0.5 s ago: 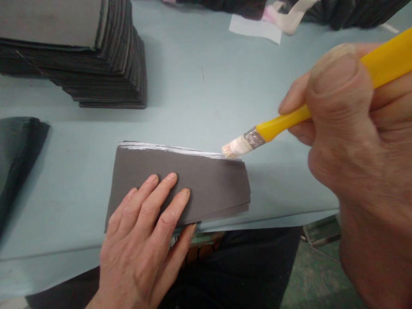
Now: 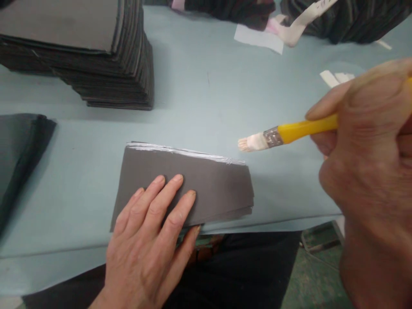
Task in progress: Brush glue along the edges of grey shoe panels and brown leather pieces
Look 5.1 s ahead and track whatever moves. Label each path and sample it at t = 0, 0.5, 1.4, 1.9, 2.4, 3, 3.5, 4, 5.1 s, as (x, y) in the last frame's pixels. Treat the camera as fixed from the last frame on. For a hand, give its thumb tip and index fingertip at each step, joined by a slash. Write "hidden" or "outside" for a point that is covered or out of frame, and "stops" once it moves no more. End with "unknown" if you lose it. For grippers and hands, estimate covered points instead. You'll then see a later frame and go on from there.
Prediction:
yellow-handled glue brush: (309, 122) (293, 127) (157, 52) (119, 66) (105, 70) (174, 78) (243, 98) hidden outside
left hand: (188, 217)/(191, 194) (194, 221)/(195, 197) (195, 222)/(196, 197) (195, 222)/(195, 198) (196, 223)/(196, 197) (195, 222)/(195, 198) (194, 221)/(196, 195) (180, 228)/(188, 197) (153, 194)/(172, 200)

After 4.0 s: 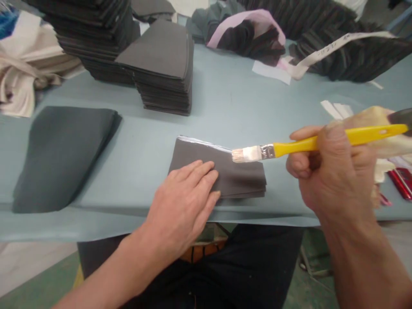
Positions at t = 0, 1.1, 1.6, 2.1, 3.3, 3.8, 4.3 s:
yellow-handled glue brush: (319, 142) (217, 265) (220, 263) hidden (262, 152) (282, 152) (247, 241)
small stack of grey shoe panels: (218, 170) (218, 170) (218, 170) (218, 170) (211, 171) (212, 176) (198, 182)
left hand: (215, 192)/(217, 176) (192, 171)/(203, 178) unknown
right hand: (325, 121)/(289, 141) (198, 258)/(191, 257) (200, 249)/(193, 251) unknown

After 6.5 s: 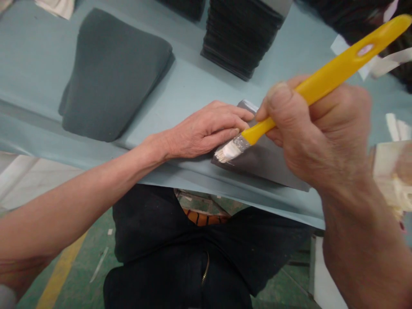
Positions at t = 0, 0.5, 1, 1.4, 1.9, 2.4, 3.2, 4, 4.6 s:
yellow-handled glue brush: (303, 96) (295, 94) (331, 115) (374, 131) outside outside outside (387, 264) (388, 271)
left hand: (242, 135)/(252, 141) (247, 138)/(246, 145) (242, 137)/(254, 138) (239, 137)/(250, 134) (234, 136)/(254, 131) (231, 139)/(257, 130) (228, 140)/(250, 131) (236, 135)/(242, 129) (239, 136)/(245, 131)
right hand: (268, 87)/(270, 136) (257, 84)/(260, 132) (287, 108)/(294, 148) (321, 125)/(314, 155) (379, 149)/(351, 167) unknown

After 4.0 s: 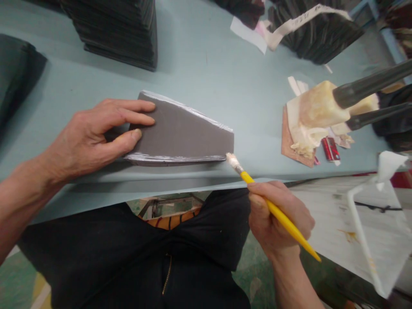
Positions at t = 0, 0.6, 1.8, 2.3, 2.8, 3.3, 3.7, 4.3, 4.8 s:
yellow-handled glue brush: (270, 204) (270, 211) (178, 240) (268, 208) (262, 205) (235, 213) (216, 219) (176, 225) (155, 227)
left hand: (140, 134)/(152, 125) (141, 134)/(154, 127) (138, 137)/(158, 132) stops
right hand: (250, 198)/(246, 194) (250, 193)/(245, 191) (154, 218)/(156, 215) (258, 186)/(255, 193) (255, 192)/(254, 194) (225, 196)/(225, 199) (204, 199)/(205, 203) (162, 207)/(164, 209) (141, 203)/(146, 208)

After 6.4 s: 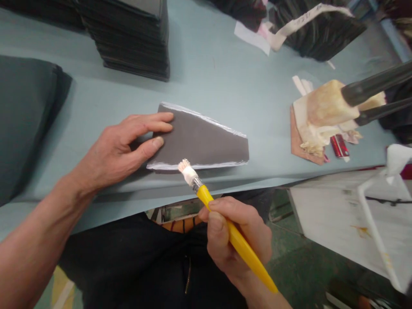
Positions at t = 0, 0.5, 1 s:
yellow-handled glue brush: (224, 223) (275, 214) (290, 208)
right hand: (209, 209)/(207, 214) (259, 199)/(256, 200) (279, 193)/(272, 194)

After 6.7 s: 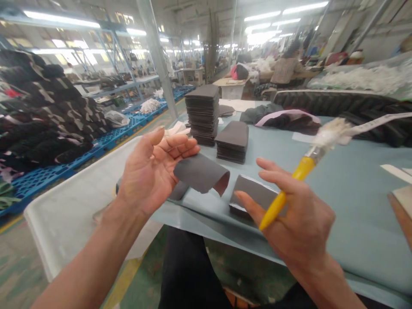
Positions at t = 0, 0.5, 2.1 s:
yellow-handled glue brush: (301, 173) (244, 140) outside
brown leather piece with grey backing: (201, 173) (207, 191) (293, 188)
left hand: (165, 127)/(183, 142) (169, 150)/(188, 157) (253, 183)/(243, 175)
right hand: (240, 190)/(256, 178) (208, 164)/(214, 163) (357, 193)/(393, 201)

